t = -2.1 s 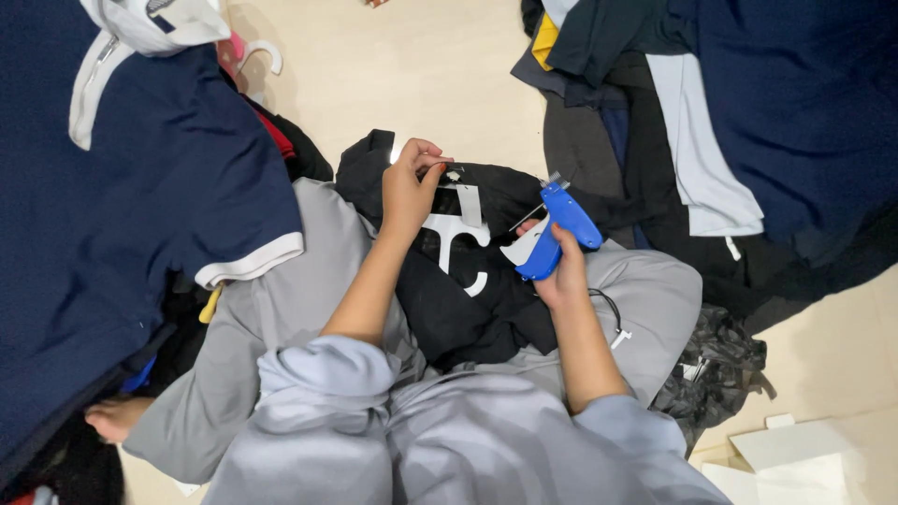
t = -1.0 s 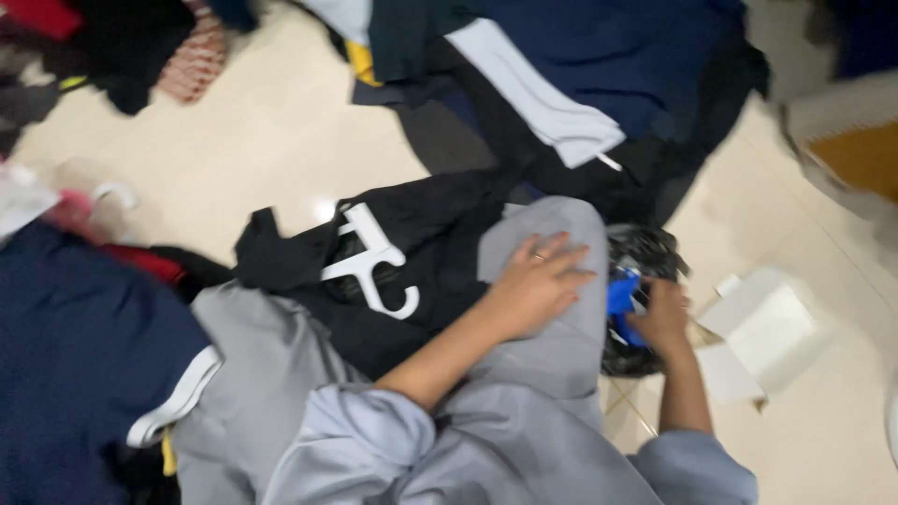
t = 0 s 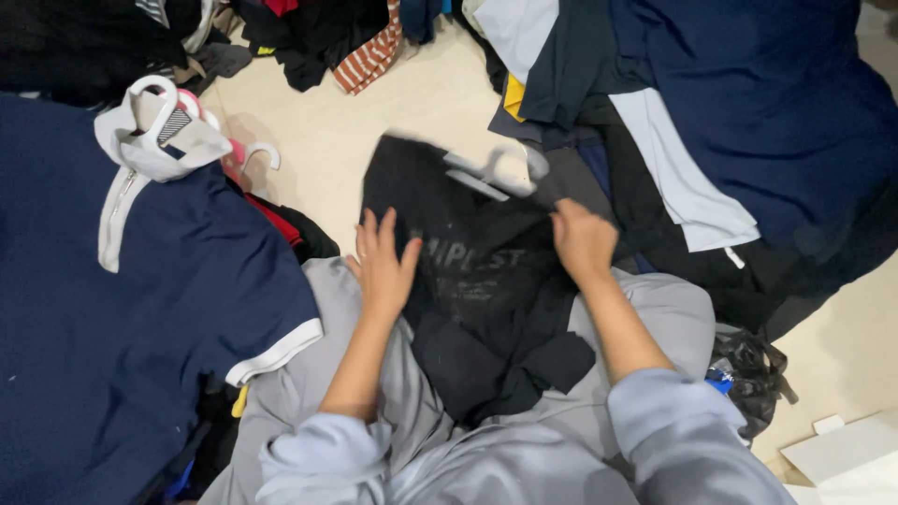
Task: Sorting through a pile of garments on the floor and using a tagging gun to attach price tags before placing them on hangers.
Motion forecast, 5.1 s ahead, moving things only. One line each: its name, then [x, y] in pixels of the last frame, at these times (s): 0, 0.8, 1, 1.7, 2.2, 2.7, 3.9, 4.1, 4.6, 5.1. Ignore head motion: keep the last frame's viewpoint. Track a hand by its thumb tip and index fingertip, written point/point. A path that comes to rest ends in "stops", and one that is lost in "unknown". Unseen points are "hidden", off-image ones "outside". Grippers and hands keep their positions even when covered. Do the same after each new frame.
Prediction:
black SMIPLEST T-shirt with white hanger: [470, 274] [491, 226] [384, 226] outside outside [186, 291] stops
navy T-shirt with pink hanger: [772, 112] [772, 112] [772, 112] [772, 112] [772, 112] [772, 112] [772, 112] [790, 95] [657, 237] [538, 334]
left hand: [419, 241]/[396, 215] [453, 271]/[459, 242] [369, 277]/[365, 230] outside [164, 353]/[136, 342] [243, 281]/[212, 248] [579, 280]/[588, 244] [576, 270]/[589, 229] [543, 255]/[557, 208] [508, 256]/[512, 225]
right hand: [555, 217]/[559, 212] [614, 193]/[588, 147] [563, 160]/[523, 116] [77, 257]/outside [237, 259]/[214, 228] [455, 214]/[445, 175] [709, 189]/[723, 161] [649, 222]/[655, 191] [501, 378]/[504, 374] [573, 268]/[561, 256]

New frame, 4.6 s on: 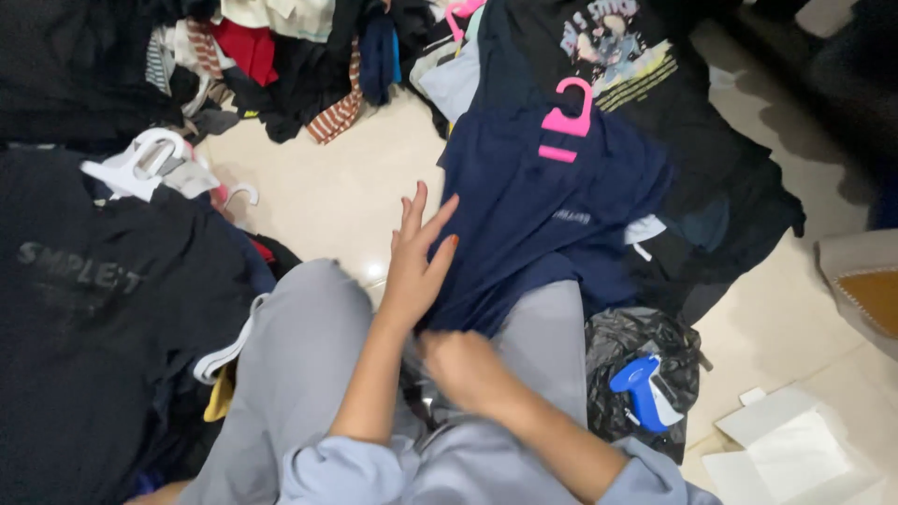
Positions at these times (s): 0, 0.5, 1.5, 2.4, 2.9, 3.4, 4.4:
blue tagging gun: [644, 390] [644, 390] [644, 390] [644, 390] [644, 390] [648, 389] [670, 373]
navy T-shirt with pink hanger: [540, 217] [479, 325] [513, 315] [540, 308] [528, 304] [523, 305] [534, 301]
left hand: [453, 239]/[459, 198] [434, 253]/[437, 228] [469, 273]/[460, 265] [530, 341]/[542, 312] [508, 314]/[493, 315] [517, 293]/[524, 294] [541, 326]/[555, 331]
right hand: [431, 359]/[435, 357] [490, 260]/[480, 251] [539, 287]/[549, 254] [603, 331]/[604, 332] [570, 314]/[577, 308] [665, 403]/[672, 386] [658, 384]/[682, 367]

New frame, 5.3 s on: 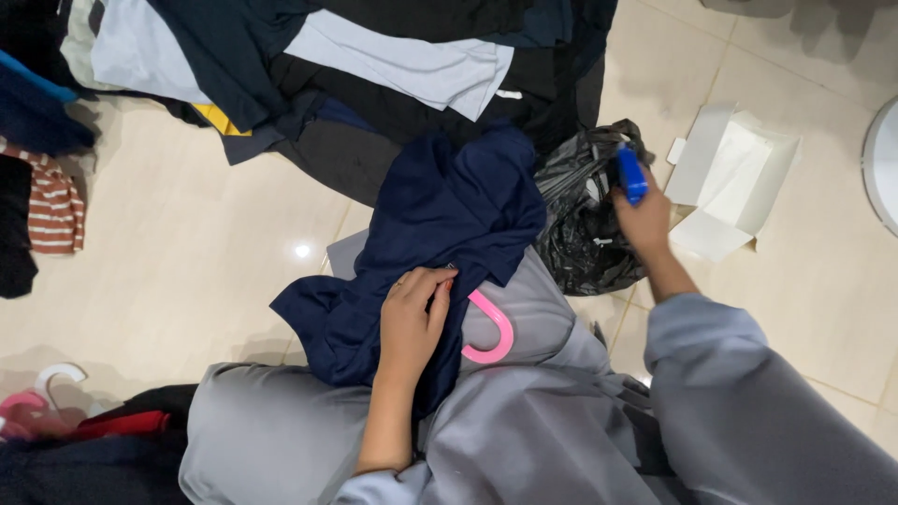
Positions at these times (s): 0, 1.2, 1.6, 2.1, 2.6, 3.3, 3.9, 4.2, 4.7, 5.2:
blue tagging gun: [631, 175] [561, 182] [561, 191] [628, 176] [502, 248] [518, 282] [530, 272] [546, 255] [531, 253] [527, 250]
navy T-shirt with pink hanger: [428, 245] [421, 247] [423, 248] [418, 247] [399, 252] [399, 252] [399, 252] [410, 257] stops
black-and-white striped price tag: hidden hidden hidden [598, 220] [483, 295] [458, 280] [475, 287] [511, 269] [496, 263] [491, 258]
left hand: [446, 279]/[459, 274] [443, 281]/[456, 273] [443, 280]/[456, 272] [441, 280]/[456, 273] [472, 285]/[453, 251] [447, 273]/[433, 261] [472, 285]/[460, 264] [431, 279]/[429, 274] [452, 280]/[432, 251] [433, 266]/[429, 267]
right hand: [608, 192]/[624, 169] [570, 199]/[575, 162] [578, 209]/[573, 168] [606, 204]/[603, 159] [484, 291]/[464, 223] [500, 298]/[488, 303] [524, 288]/[504, 271] [537, 272]/[520, 255] [518, 263]/[508, 264] [513, 256]/[504, 261]

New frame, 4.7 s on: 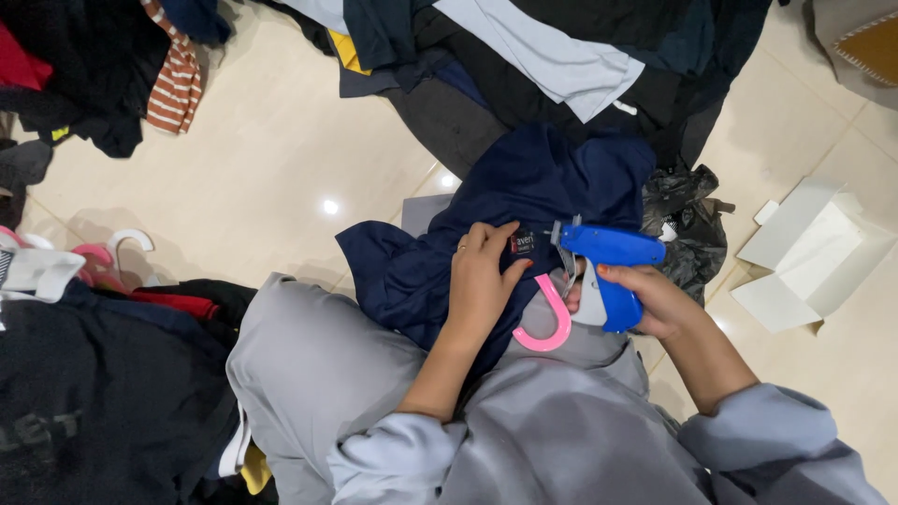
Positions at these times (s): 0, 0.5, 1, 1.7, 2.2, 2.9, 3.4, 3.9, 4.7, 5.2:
blue tagging gun: [608, 262] [606, 258] [515, 247] [469, 245] [465, 247] [496, 265] [542, 251] [612, 214] [614, 243] [614, 243]
navy T-shirt with pink hanger: [498, 224] [494, 224] [476, 245] [448, 240] [452, 238] [448, 239] [445, 236] [434, 224] [455, 249] [506, 93]
black-and-white striped price tag: [567, 262] [565, 255] [471, 249] [432, 243] [421, 236] [401, 226] [392, 223] [401, 231] [403, 221] hidden
left hand: [526, 263]/[517, 229] [511, 245]/[508, 244] [424, 222]/[413, 213] [406, 223]/[397, 226] [403, 221]/[389, 233] [389, 214]/[367, 211] [384, 221]/[362, 204] [523, 255]/[535, 231] [376, 220]/[382, 199] [473, 223]/[437, 195]
right hand: [594, 267]/[579, 267] [593, 259]/[577, 262] [501, 259]/[490, 246] [448, 259]/[447, 229] [439, 252]/[442, 265] [459, 272]/[466, 249] [517, 265]/[515, 248] [610, 242]/[631, 209] [515, 165]/[504, 157] [620, 47]/[630, 27]

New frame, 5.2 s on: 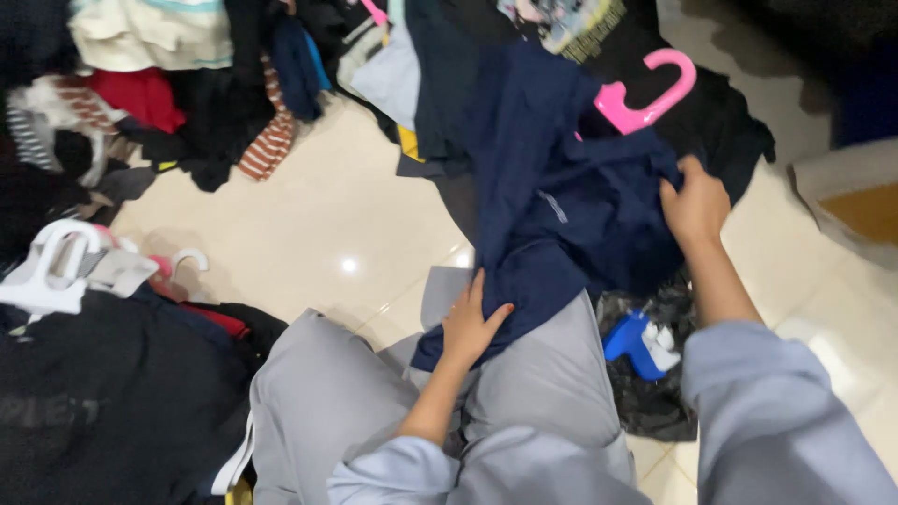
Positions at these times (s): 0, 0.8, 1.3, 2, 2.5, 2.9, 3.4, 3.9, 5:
navy T-shirt with pink hanger: [561, 203] [64, 352] outside [54, 450] [139, 414] stops
black cartoon-print T-shirt with pink hanger: [596, 35] [596, 35] [596, 35] [596, 35] [596, 35] [596, 35] [614, 45] [534, 126] [475, 259]
left hand: [510, 307]/[482, 274] outside outside [155, 440]/[104, 427] [496, 293]/[486, 246] [470, 286]/[452, 258] [472, 273]/[457, 248] [443, 244]/[448, 232] [425, 275]/[410, 250]
right hand: [666, 185]/[677, 172] [219, 259]/[171, 226] [106, 359]/[85, 333] [321, 297]/[296, 260] [621, 223]/[649, 181] [632, 188]/[656, 145] [603, 182]/[598, 149] [479, 303]/[452, 283] [561, 166]/[561, 116]

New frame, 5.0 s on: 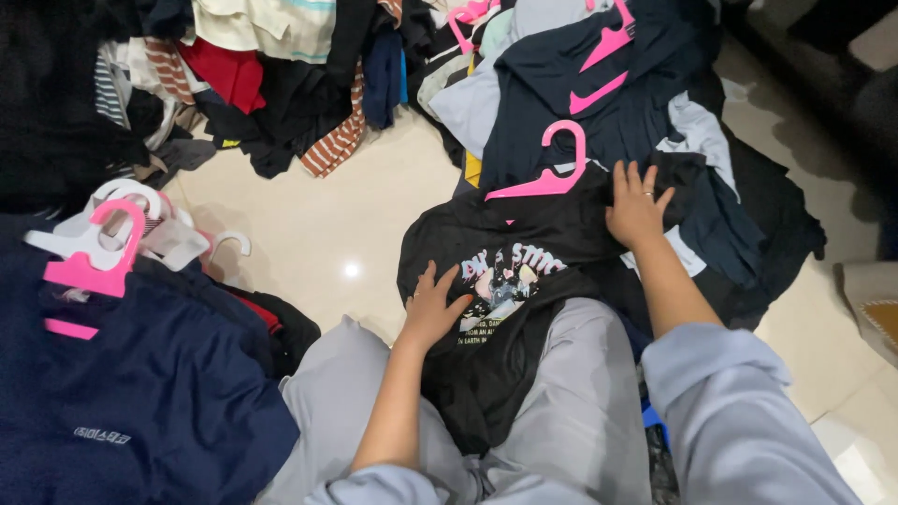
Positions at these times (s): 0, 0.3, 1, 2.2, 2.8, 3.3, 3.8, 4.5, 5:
black cartoon-print T-shirt with pink hanger: [505, 288] [505, 297] [560, 341] [555, 357] [532, 340] [547, 346] [563, 347] [576, 346] [576, 346]
left hand: [469, 294]/[455, 267] [463, 273]/[459, 243] [531, 392]/[519, 364] [546, 372]/[539, 373] [495, 325]/[494, 330] [529, 345]/[526, 341] [616, 394]/[620, 391] [634, 437]/[638, 430] [631, 437]/[634, 430]
right hand: [609, 212]/[618, 165] [599, 228]/[601, 213] [659, 417]/[636, 371] [650, 389]/[647, 394] [592, 343]/[591, 351] [632, 359]/[641, 360] [673, 438]/[694, 410] [702, 425]/[713, 415] [704, 422]/[711, 418]

